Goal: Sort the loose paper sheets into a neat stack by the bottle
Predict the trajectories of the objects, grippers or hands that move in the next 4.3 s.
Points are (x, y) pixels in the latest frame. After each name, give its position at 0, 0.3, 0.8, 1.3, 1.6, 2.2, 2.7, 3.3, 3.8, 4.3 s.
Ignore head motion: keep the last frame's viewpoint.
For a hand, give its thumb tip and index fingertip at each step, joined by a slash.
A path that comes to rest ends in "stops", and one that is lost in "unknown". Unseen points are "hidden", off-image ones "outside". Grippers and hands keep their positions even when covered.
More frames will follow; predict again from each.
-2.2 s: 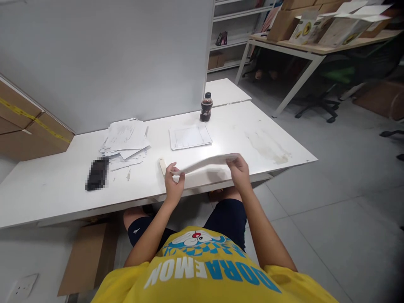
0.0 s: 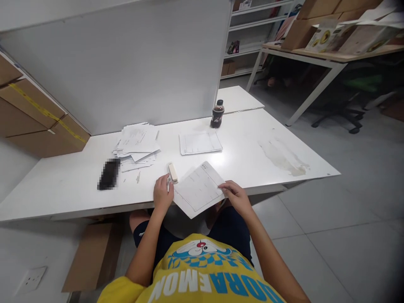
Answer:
white printed form sheets: (199, 189) (199, 189) (199, 183) (200, 183) (200, 181) (204, 140) (206, 138) (199, 139) stops
white printed sheets with ragged edge: hidden hidden hidden hidden hidden hidden hidden hidden (136, 138) (144, 150)
left hand: (170, 182)/(170, 175) (173, 184)/(173, 179) (173, 184)/(170, 173) (175, 187)/(176, 176) (177, 187)/(175, 174) (177, 187)/(174, 174) (176, 188)/(174, 175) (163, 176)/(157, 164) (143, 155)/(147, 150) (159, 166)/(162, 166)
right hand: (223, 188)/(219, 189) (223, 187)/(219, 187) (221, 183)/(218, 183) (222, 181)/(218, 182) (224, 181)/(217, 179) (222, 147)/(218, 141) (218, 146)/(216, 141) (214, 146)/(210, 142) stops

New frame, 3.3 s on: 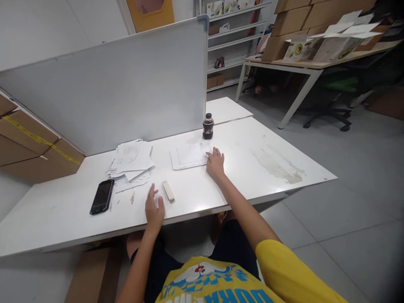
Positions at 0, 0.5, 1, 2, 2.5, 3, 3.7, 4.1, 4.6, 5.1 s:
white printed sheets with ragged edge: hidden (131, 157) (139, 169) (145, 169) (123, 161) (96, 164) (124, 156) (97, 176) (128, 216) (137, 218)
left hand: (159, 195)/(151, 183) (138, 174)/(143, 168) (155, 184)/(159, 183) (138, 179)/(138, 177) (111, 165)/(116, 161) (89, 167)/(66, 162) (119, 163)/(112, 154) (85, 191)/(59, 191) (112, 231)/(96, 227) (126, 237)/(118, 223)
right hand: (209, 159)/(206, 155) (206, 159)/(206, 157) (207, 159)/(205, 157) (209, 158)/(207, 159) (210, 158)/(207, 158) (210, 157)/(207, 157) (210, 156)/(207, 156) (215, 158)/(210, 154) (150, 227)/(144, 208) (153, 219)/(146, 212)

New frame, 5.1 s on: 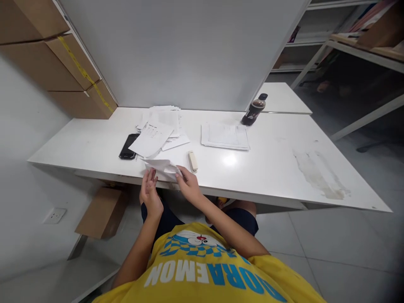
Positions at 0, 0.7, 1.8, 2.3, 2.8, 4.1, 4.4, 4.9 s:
white printed sheets with ragged edge: (162, 169) (231, 144) (251, 140) (232, 173) (221, 176) (222, 179) (213, 182) (215, 187)
creased white invoice sheets: hidden (165, 164) (148, 119) (125, 128) (102, 137) stops
left hand: (149, 181)/(143, 168) (150, 161)/(138, 157) (121, 147)/(128, 144) unknown
right hand: (177, 175)/(171, 167) (255, 158)/(257, 152) (269, 156)/(271, 151) (254, 190)/(245, 187) (241, 185)/(231, 178) (243, 186)/(237, 176) (234, 188)/(230, 181) (236, 187)/(239, 188)

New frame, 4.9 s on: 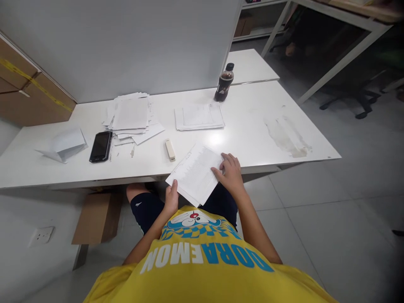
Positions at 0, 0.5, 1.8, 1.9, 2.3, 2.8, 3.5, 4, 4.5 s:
white printed sheets with ragged edge: (195, 173) (203, 173) (148, 185) (142, 194) (160, 165) (214, 146) (205, 159) (193, 172) (198, 169)
plain white paper sheet: hidden hidden (135, 108) (128, 115) (134, 121) stops
left hand: (175, 180)/(179, 182) (179, 175)/(183, 178) (111, 208)/(117, 205) (104, 212)/(110, 208) (131, 166)/(136, 165) (192, 139)/(192, 136) (184, 164)/(182, 161) (169, 180)/(168, 179) (173, 167)/(176, 155)
right hand: (214, 168)/(218, 169) (221, 169)/(223, 155) (153, 108)/(151, 101) (145, 109)/(148, 100) (200, 150)/(180, 143) (225, 159)/(235, 139) (228, 157)/(231, 151) (212, 163)/(212, 154) (215, 160)/(214, 151)

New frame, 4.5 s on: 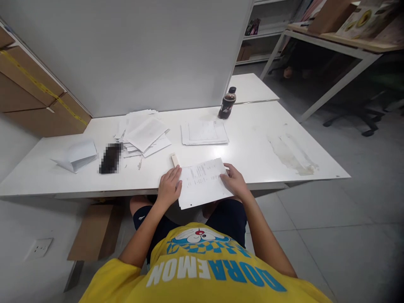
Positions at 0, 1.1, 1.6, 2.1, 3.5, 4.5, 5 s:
white printed sheets with ragged edge: (205, 183) (200, 139) (204, 136) stops
creased white invoice sheets: (77, 156) (74, 170) (100, 170) (159, 167) (190, 180) (196, 158) (186, 162)
left hand: (180, 180)/(183, 168) (79, 167)/(68, 168) (82, 174)/(81, 164) unknown
right hand: (222, 175)/(220, 165) (221, 135)/(222, 130) (231, 146)/(228, 142) (204, 172)/(192, 173) (207, 172)/(194, 158) (215, 185)/(202, 167) (206, 169)/(199, 170)

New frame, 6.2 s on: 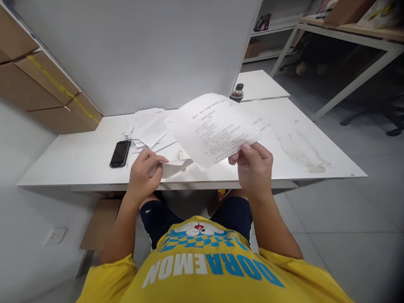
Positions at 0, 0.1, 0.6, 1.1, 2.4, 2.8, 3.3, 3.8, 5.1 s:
creased white invoice sheets: (215, 130) (215, 127) (190, 146) (181, 163) (222, 181) (207, 185) (211, 180) (217, 176) (216, 179)
left hand: (160, 164)/(167, 162) (158, 163)/(163, 162) (159, 163)/(160, 158) (165, 163)/(159, 152) (194, 185)/(193, 179) (183, 188)/(172, 179) (190, 186)/(179, 175) (191, 182)/(184, 171) (191, 182)/(185, 172)
right hand: (242, 144)/(240, 158) (245, 141)/(242, 156) (212, 163)/(211, 174) (209, 166)/(205, 162) (245, 169)/(242, 165) (225, 174)/(222, 165) (223, 164)/(221, 154) (196, 171)/(185, 166) (186, 173)/(184, 174)

